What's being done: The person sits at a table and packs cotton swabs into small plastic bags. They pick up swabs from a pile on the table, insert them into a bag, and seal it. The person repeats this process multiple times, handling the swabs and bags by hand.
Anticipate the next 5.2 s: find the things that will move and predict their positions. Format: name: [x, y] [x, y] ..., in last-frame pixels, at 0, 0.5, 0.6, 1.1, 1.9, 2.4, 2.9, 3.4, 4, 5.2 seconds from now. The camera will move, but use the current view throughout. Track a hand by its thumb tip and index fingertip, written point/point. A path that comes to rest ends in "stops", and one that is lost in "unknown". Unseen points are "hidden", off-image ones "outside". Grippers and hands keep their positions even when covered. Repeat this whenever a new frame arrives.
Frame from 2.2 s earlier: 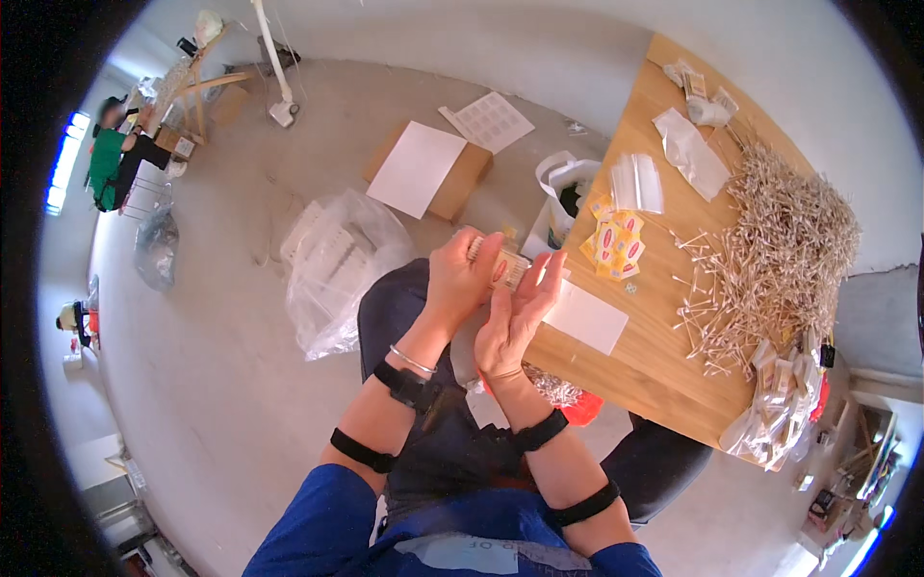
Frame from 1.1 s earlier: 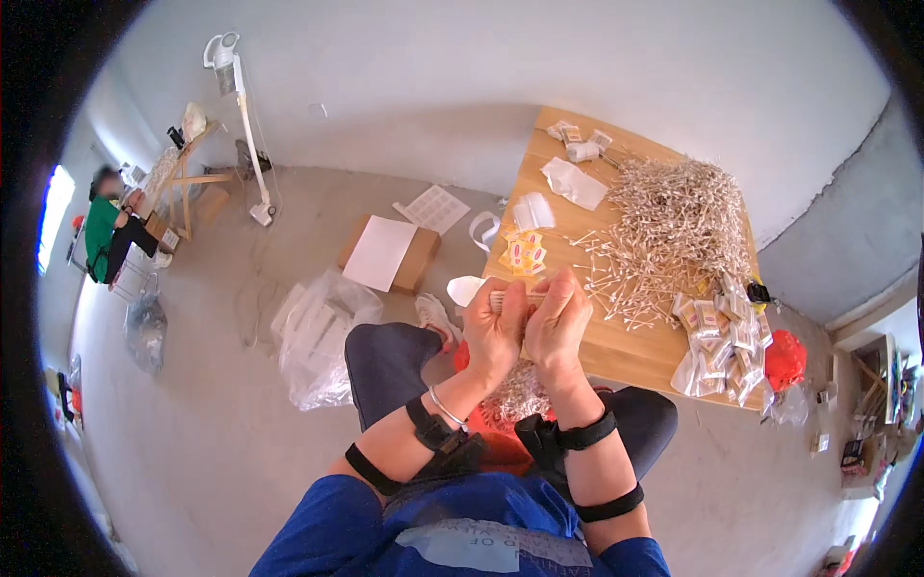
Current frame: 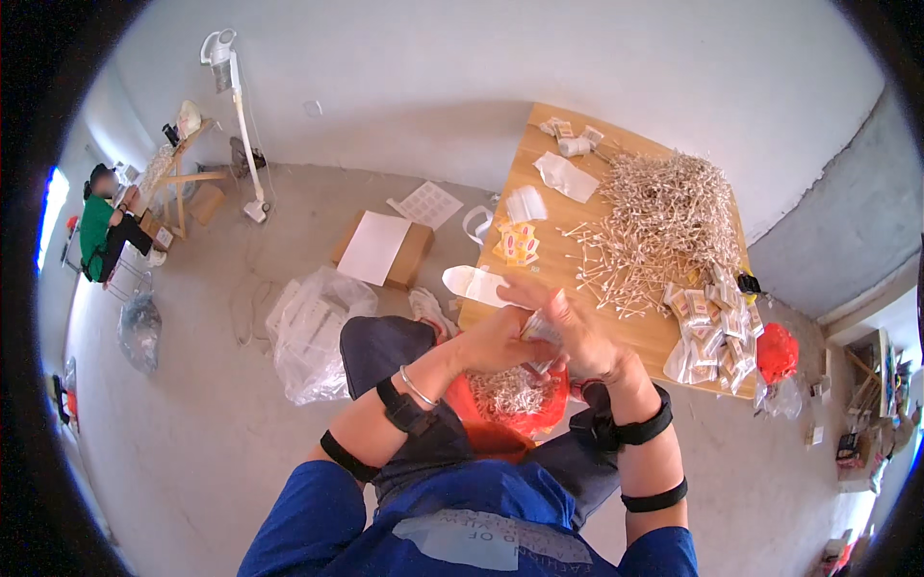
small clear bag of cotton swabs: [540, 335] [530, 324] [528, 325] [539, 324] [550, 321] [551, 324] [554, 323] [560, 329] [562, 330] [568, 329]
left hand: [558, 346]/[564, 335] [546, 337]/[551, 340] [545, 337]/[548, 340] [552, 345]/[551, 336] [559, 328]/[558, 302] [549, 327]/[550, 315] [547, 318]/[547, 324] [556, 326]/[557, 329] [559, 324]/[559, 327] [552, 333]/[564, 323]
right hand: [553, 293]/[507, 285] [551, 323]/[554, 315] [550, 322]/[552, 315] [572, 311]/[575, 296] [560, 323]/[559, 304] [557, 324]/[556, 315] [557, 323]/[557, 322] [566, 331]/[567, 333] [568, 332]/[570, 333] [579, 343]/[574, 324]

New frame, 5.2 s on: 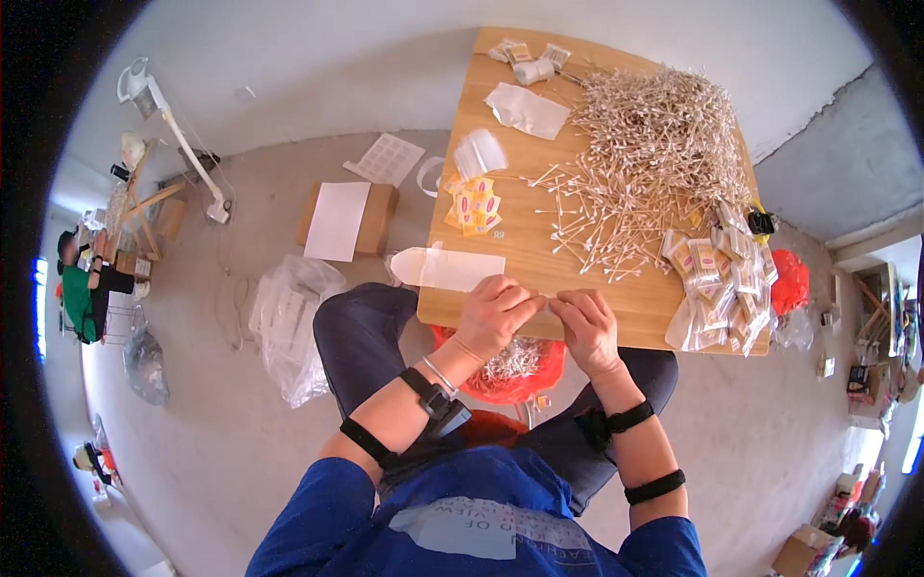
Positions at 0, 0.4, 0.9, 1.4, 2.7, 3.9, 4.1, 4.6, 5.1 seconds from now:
left hand: [528, 313]/[541, 300] [528, 316]/[540, 298] [535, 305]/[547, 291] [538, 297]/[539, 283] [547, 291]/[542, 285] [553, 285]/[551, 286] [557, 290]/[552, 286] [548, 286]/[546, 288] [542, 292]/[540, 295]
right hand: [563, 318]/[554, 300] [556, 322]/[548, 297] [561, 316]/[555, 287] [550, 299]/[551, 287] [557, 291]/[559, 287] [558, 289]/[559, 285] [562, 290]/[563, 286] [560, 293]/[557, 290] [559, 298]/[555, 296]

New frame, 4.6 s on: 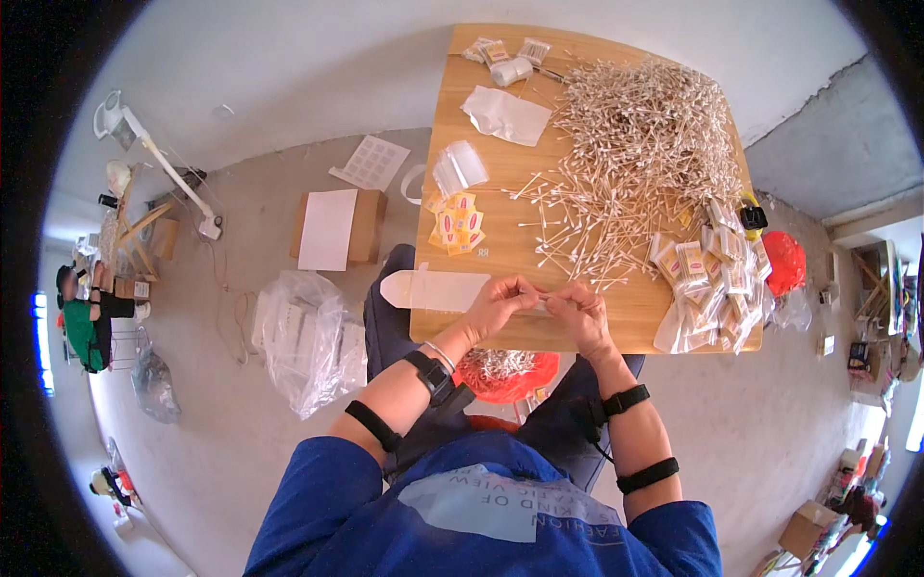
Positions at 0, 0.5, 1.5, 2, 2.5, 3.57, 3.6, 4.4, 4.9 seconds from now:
small clear bag of cotton swabs: [540, 304] [537, 310] [537, 305] [539, 303] [536, 302] [527, 303] [526, 304] [498, 332] [499, 341]
left hand: [536, 297]/[535, 299] [531, 303]/[529, 305] [520, 312]/[533, 300] [522, 315]/[534, 300] [522, 314]/[533, 298] [523, 291]/[520, 282] [522, 291]/[518, 282] [485, 325]/[479, 319] [489, 331]/[486, 324]
right hand: [549, 304]/[546, 301] [548, 307]/[545, 306] [556, 318]/[547, 299] [551, 314]/[546, 297] [548, 312]/[544, 298] [539, 293]/[544, 285] [538, 293]/[543, 285] [520, 325]/[524, 321] [512, 332]/[516, 331]

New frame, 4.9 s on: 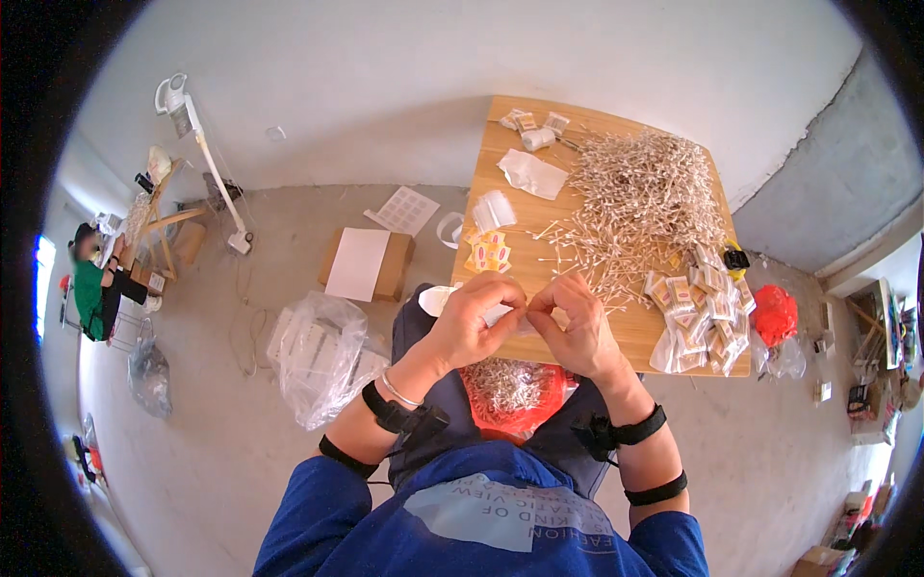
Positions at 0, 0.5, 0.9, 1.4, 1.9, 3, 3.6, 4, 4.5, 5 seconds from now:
left hand: [518, 312]/[517, 304] [515, 302]/[512, 295] [525, 307]/[526, 302] [521, 294]/[524, 300] [535, 320]/[535, 308] [529, 325]/[534, 324] [529, 325]/[536, 319] [521, 330]/[527, 321] stops
right hand: [535, 315]/[539, 311] [552, 312]/[558, 307] [538, 310]/[546, 302] [552, 304]/[553, 303] [545, 318]/[543, 311] [536, 329]/[539, 326] [541, 325]/[542, 325] [548, 330]/[543, 319] [551, 336]/[542, 315] [539, 328]/[540, 312]

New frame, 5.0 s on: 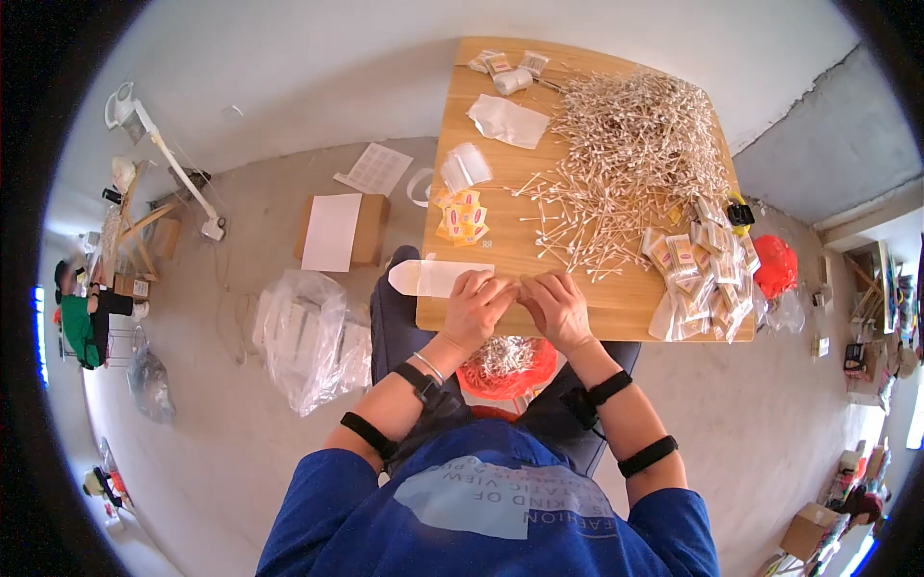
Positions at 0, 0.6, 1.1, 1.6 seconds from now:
left hand: [507, 302]/[517, 289] [511, 290]/[509, 287] [508, 279]/[511, 278] [514, 319]/[527, 294]
right hand: [525, 299]/[524, 282] [521, 290]/[524, 287] [526, 284]/[526, 284] [542, 259]/[527, 263]

